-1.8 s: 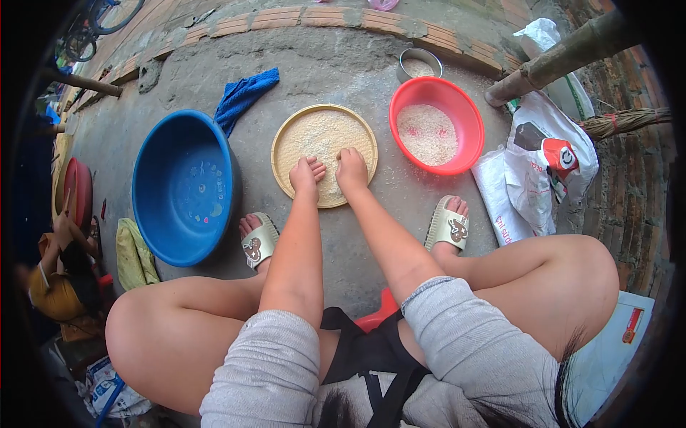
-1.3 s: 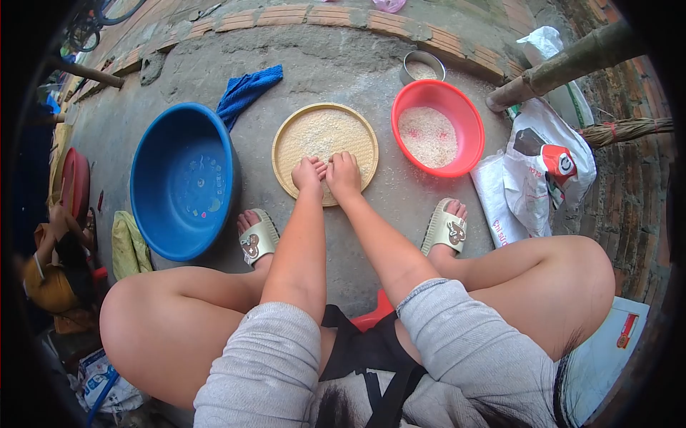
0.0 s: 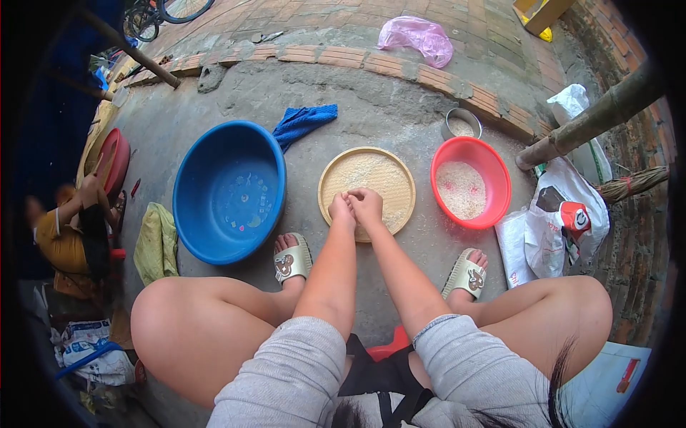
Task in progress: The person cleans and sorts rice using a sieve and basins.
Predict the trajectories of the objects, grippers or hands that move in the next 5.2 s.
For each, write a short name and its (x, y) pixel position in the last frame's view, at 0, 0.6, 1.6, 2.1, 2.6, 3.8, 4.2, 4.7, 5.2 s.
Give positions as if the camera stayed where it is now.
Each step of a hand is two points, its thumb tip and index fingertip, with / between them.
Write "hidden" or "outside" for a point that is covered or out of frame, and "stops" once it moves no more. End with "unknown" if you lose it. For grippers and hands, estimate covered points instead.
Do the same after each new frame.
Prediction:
round woven bamboo sieve tray: (367, 190) (367, 190) (367, 190) (367, 190) (367, 190) (476, 16) (525, 101) (475, 95) (494, 68)
left hand: (340, 194)/(349, 192) (328, 205)/(337, 201) (343, 200)/(351, 199) (410, 170)/(408, 178) (358, 182)/(357, 182) outside (381, 40)/(383, 69) (297, 80)/(317, 79) (346, 21)/(346, 14)
right hand: (357, 192)/(357, 188) (366, 220)/(368, 213) (372, 198)/(374, 196) (415, 175)/(406, 179) (467, 118)/(467, 129) (613, 65)/(605, 79) (631, 158)/(628, 171) (599, 154)/(591, 155) (617, 100)/(607, 108)

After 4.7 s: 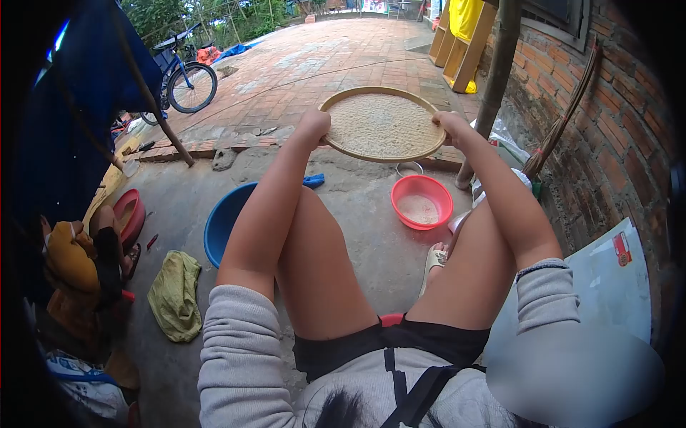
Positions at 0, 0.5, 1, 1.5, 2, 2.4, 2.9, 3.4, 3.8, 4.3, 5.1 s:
round woven bamboo sieve tray: (382, 124) (391, 115) (419, 132) (430, 125) (424, 127) (424, 132) (409, 125) (398, 122) (396, 120) (391, 119) (373, 109)
left hand: (326, 122)/(330, 124) (335, 107)/(334, 105) (380, 109)/(375, 110) (399, 102)/(396, 102) (392, 106)/(392, 105) (390, 108)/(388, 108) (376, 105)/(375, 107) (367, 105)/(368, 105) (363, 104)/(363, 106) (351, 102)/(349, 101) (332, 96)/(330, 94)
right hand: (432, 119)/(431, 122) (439, 96)/(439, 103) (454, 125)/(457, 131) (469, 117)/(469, 124) (460, 115)/(461, 122) (457, 123)/(456, 130) (449, 114)/(450, 120) (442, 114)/(442, 118) (438, 109)/(442, 113) (431, 109)/(435, 112) (417, 99)/(422, 100)

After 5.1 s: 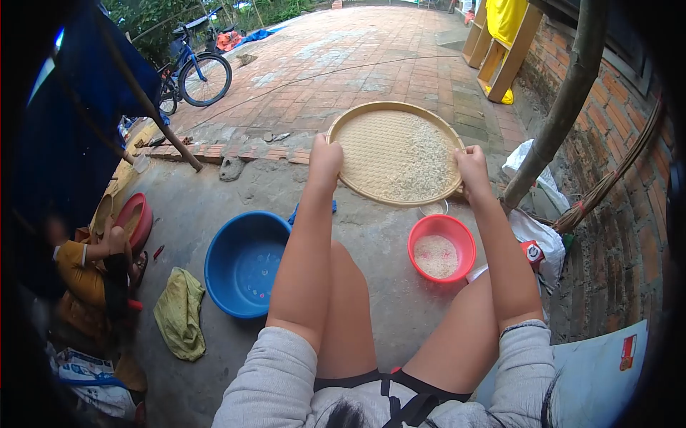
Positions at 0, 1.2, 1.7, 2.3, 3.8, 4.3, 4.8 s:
round woven bamboo sieve tray: (394, 153) (428, 159) (416, 161) (429, 156) (397, 144) (385, 146) (385, 155)
left hand: (338, 143)/(336, 137) (377, 151)/(373, 145) (370, 150)/(370, 148) (379, 151)/(380, 149) (357, 143)/(349, 139) (325, 140)/(326, 138) (325, 150)/(327, 145)
right hand: (455, 150)/(461, 151) (476, 159)/(478, 161) (454, 150)/(465, 136) (436, 173)/(434, 166) (442, 171)/(442, 166) (441, 138)/(435, 132) (448, 152)/(441, 145)

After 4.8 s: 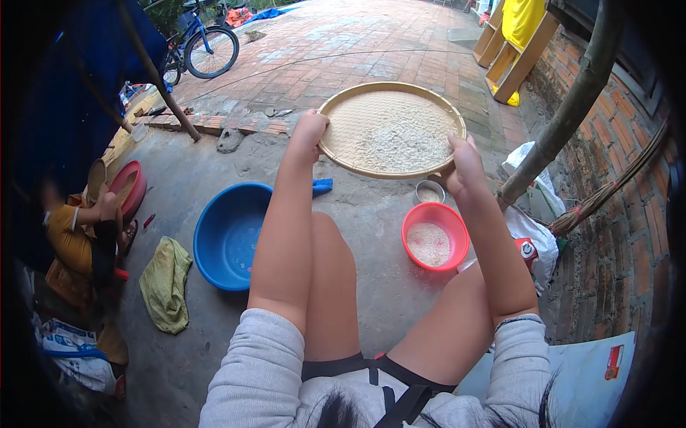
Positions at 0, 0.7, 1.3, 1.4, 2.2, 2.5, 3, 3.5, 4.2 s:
round woven bamboo sieve tray: (391, 129) (417, 132) (439, 133) (440, 137) (409, 133) (407, 135) (438, 134) (424, 135) (401, 138)
left hand: (330, 119)/(333, 115) (361, 122)/(359, 117) (393, 124)/(388, 115) (385, 120)/(379, 112) (367, 123)/(370, 118) (366, 120)/(369, 116) (390, 128)/(385, 112) (373, 122)/(372, 113) (365, 122)/(359, 116)
right hand: (455, 132)/(448, 127) (482, 139)/(471, 137) (494, 143)/(483, 141) (488, 143)/(477, 141) (478, 139)/(474, 131) (480, 141)/(476, 133) (494, 139)/(482, 138) (490, 138)/(485, 132) (459, 145)/(449, 146)

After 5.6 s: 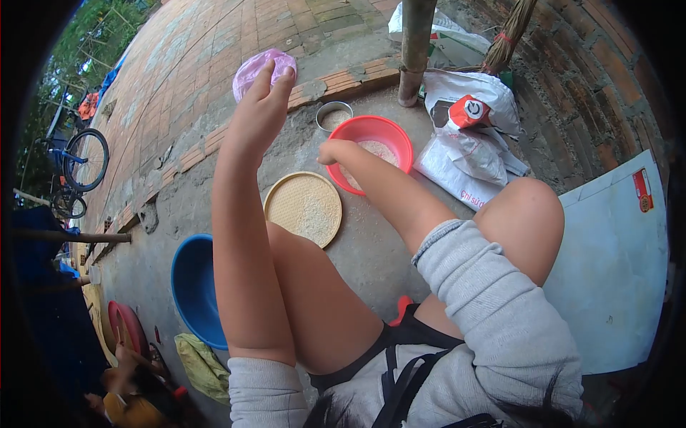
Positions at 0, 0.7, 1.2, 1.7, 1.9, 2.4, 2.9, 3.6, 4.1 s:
red plastic basin with rice: (371, 155) (371, 155) (371, 155) (371, 155) (371, 155) (371, 155) (371, 155) (369, 158) (295, 190)
left hand: (291, 70)/(267, 67) (320, 122)/(329, 126) (338, 154)/(351, 150) (351, 159)/(356, 155) (353, 162)/(360, 157) (364, 147)/(370, 148) (347, 162)/(348, 164) (352, 184)/(350, 189) (325, 189)/(326, 199)
right hand: (317, 162)/(324, 158) (356, 180)/(365, 168) (348, 155)/(349, 154) (384, 170)/(386, 163) (361, 160)/(361, 158) (371, 146)/(366, 150) (363, 139)/(357, 139) (406, 153)/(415, 150) (402, 127)/(419, 138)

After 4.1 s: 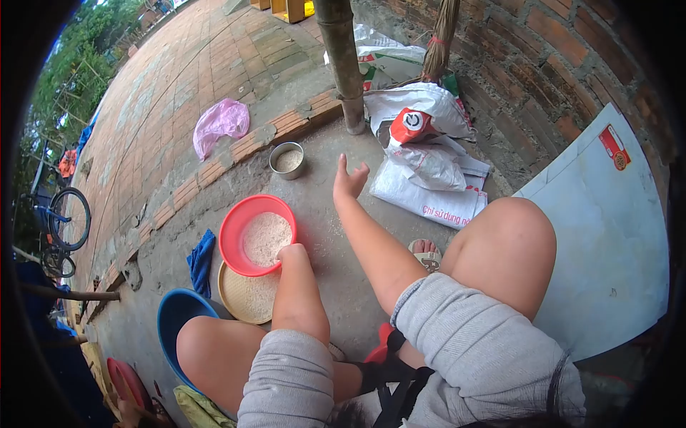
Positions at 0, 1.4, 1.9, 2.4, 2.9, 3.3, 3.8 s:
white woven sack with red lettering: (427, 197) (428, 178) (378, 179) (414, 112) (434, 101) (498, 54) (551, 14)
torn white bag with red and black logo: (416, 127) (188, 164) (217, 184) (217, 184) (218, 172) (208, 128) (378, 116)
left hand: (285, 230)/(290, 240) (222, 152)/(210, 168) (368, 182)/(345, 152) (223, 142)/(198, 110) (242, 186)/(209, 182) (196, 138)/(198, 142) (345, 53)/(349, 53)
right hand: (343, 156)/(364, 163) (423, 186)/(431, 164) (341, 151)/(343, 142) (423, 21)/(415, 13) (471, 36)/(470, 30) (550, 39)/(563, 34) unknown

